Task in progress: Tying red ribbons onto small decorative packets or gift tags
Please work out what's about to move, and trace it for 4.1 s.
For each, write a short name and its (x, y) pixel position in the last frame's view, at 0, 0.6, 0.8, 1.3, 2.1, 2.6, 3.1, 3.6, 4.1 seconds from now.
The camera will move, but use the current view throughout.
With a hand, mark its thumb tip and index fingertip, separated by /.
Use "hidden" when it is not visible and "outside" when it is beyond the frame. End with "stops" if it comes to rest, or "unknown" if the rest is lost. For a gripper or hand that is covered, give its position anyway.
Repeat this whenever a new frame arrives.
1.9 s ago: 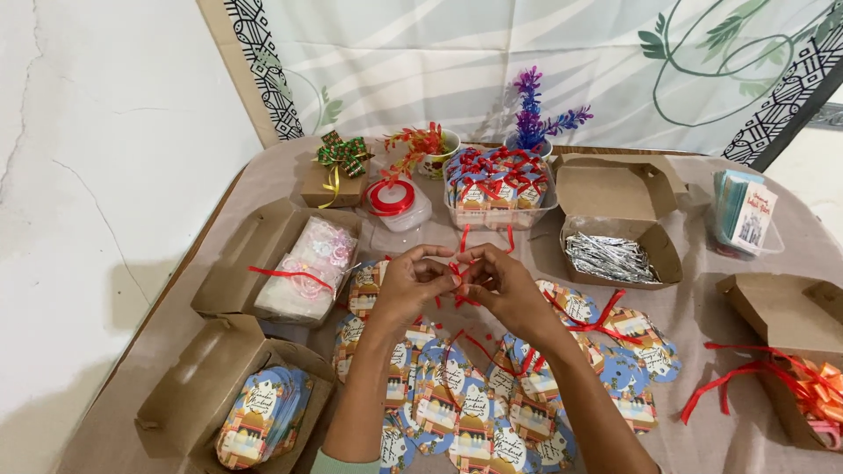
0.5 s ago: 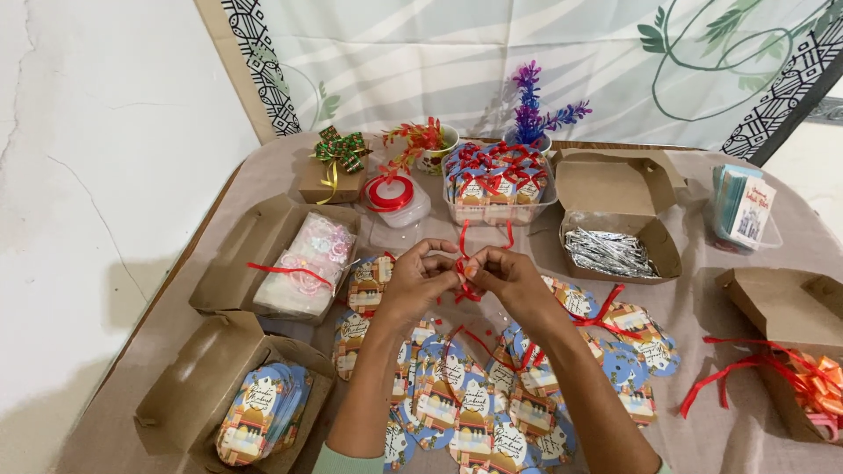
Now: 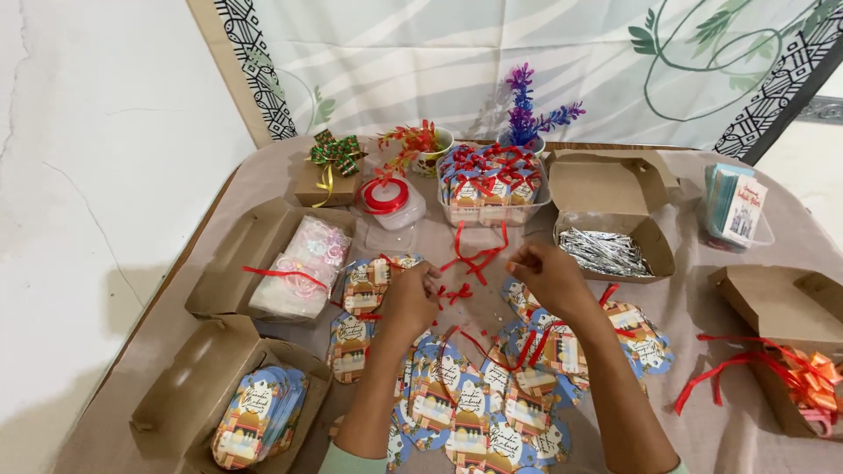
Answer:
red ribbon piece: (622, 333) (622, 333) (622, 333) (623, 343) hidden (460, 289) (461, 290) (471, 286) (472, 290)
small clear plastic fork: hidden (423, 273) (425, 270) (426, 267) (445, 272) hidden hidden hidden hidden
left hand: (434, 301)/(441, 283) (436, 280)/(437, 266) (437, 275)/(441, 261) (440, 275)/(444, 261) (463, 279)/(465, 259) (479, 287)/(477, 272) (464, 271)/(460, 263) (459, 274)/(455, 254) (471, 289)/(475, 287)
right hand: (510, 272)/(512, 265) (549, 302)/(551, 303) (544, 296)/(550, 300) (560, 293)/(561, 298) (519, 276)/(517, 284) (477, 303)/(475, 306) (475, 297)/(474, 299) (479, 288)/(478, 293) (477, 291)/(478, 301)

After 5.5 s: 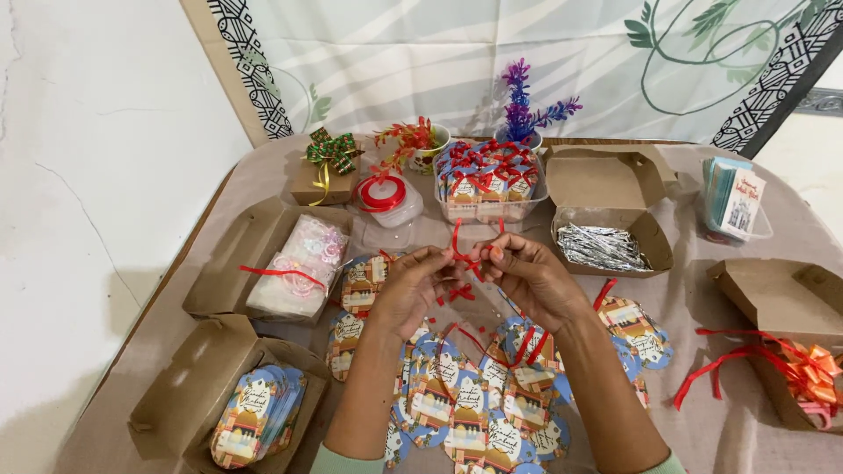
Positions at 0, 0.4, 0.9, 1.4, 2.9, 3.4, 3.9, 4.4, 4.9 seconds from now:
red ribbon piece: (472, 265) (467, 265) (467, 264) (470, 270) (468, 258) stops
small clear plastic fork: (491, 294) (489, 295) hidden hidden (478, 299) (476, 289) stops
left hand: (452, 251)/(453, 260) (450, 251)/(449, 261) (450, 253)/(445, 262) (467, 287)/(467, 284) (447, 254)/(450, 252) (455, 258)/(454, 251) (455, 257)/(450, 243) (465, 258)/(464, 250) (462, 256)/(455, 247)
right hand: (489, 251)/(489, 256) (480, 252)/(480, 258) (466, 282)/(468, 280) (477, 270)/(478, 269) (475, 254)/(472, 256) (466, 254)/(467, 249) (464, 258)/(461, 251) (467, 258)/(469, 254) (466, 256)/(474, 243)

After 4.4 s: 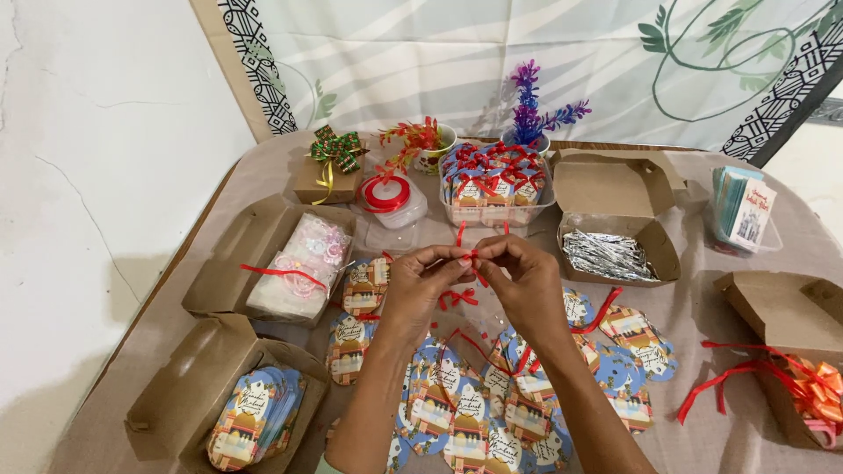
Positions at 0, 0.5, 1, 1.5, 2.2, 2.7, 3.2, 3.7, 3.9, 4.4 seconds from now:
left hand: (472, 262)/(470, 253) (469, 260)/(461, 250) (463, 262)/(458, 252) (461, 259)/(456, 252) (465, 262)/(465, 253) (465, 267)/(463, 256) (466, 269)/(464, 261) (454, 269)/(456, 263) (453, 269)/(453, 262) (472, 269)/(464, 259)
right hand: (473, 262)/(476, 258) (472, 260)/(481, 247) (467, 261)/(465, 257) (466, 262)/(466, 253) (467, 260)/(465, 254) (465, 265)/(459, 257) (463, 268)/(461, 258) (463, 270)/(456, 267) (465, 269)/(457, 269) (463, 269)/(461, 261)

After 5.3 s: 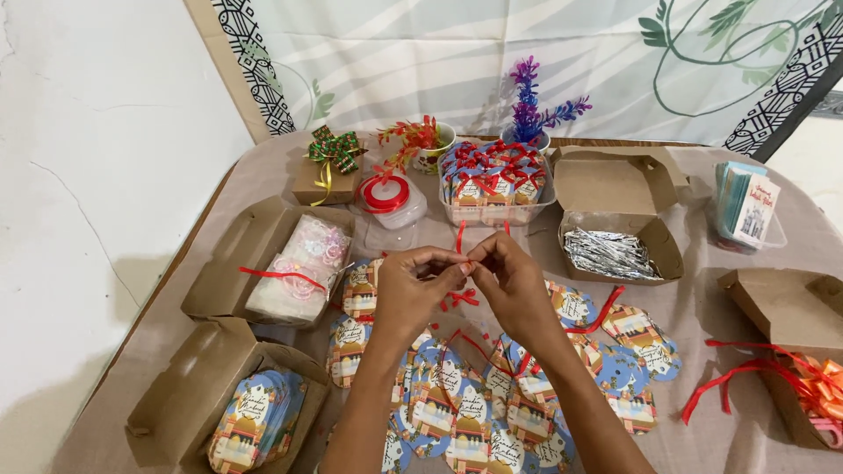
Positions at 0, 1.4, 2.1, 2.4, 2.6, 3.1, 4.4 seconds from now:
left hand: (468, 270)/(469, 258) (469, 273)/(470, 262) (460, 267)/(457, 257) (460, 266)/(460, 255) (464, 265)/(463, 253) (460, 253)/(455, 246) (451, 256)/(443, 247)
right hand: (471, 269)/(467, 263) (477, 272)/(475, 262) (463, 274)/(464, 264) (467, 267)/(467, 259) (471, 265)/(468, 258) (470, 268)/(476, 253) (458, 287)/(463, 255)

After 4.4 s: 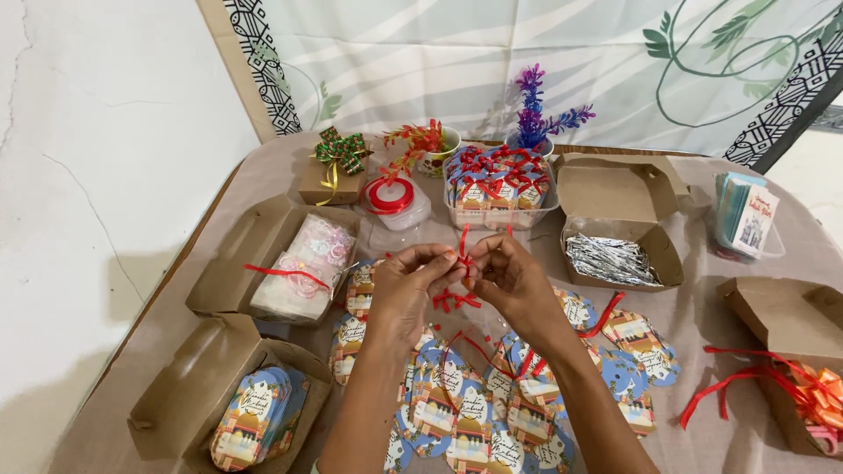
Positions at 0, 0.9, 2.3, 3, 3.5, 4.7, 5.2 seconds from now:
left hand: (457, 257)/(449, 248) (474, 279)/(458, 238) (473, 278)/(463, 243) (477, 272)/(462, 231) (480, 279)/(464, 234) (472, 265)/(459, 236) (464, 262)/(447, 235)
right hand: (463, 288)/(469, 257) (468, 295)/(474, 259) (478, 269)/(476, 274) (485, 260)/(479, 268) (472, 266)/(467, 267) (467, 273)/(465, 276) (456, 279)/(456, 290)

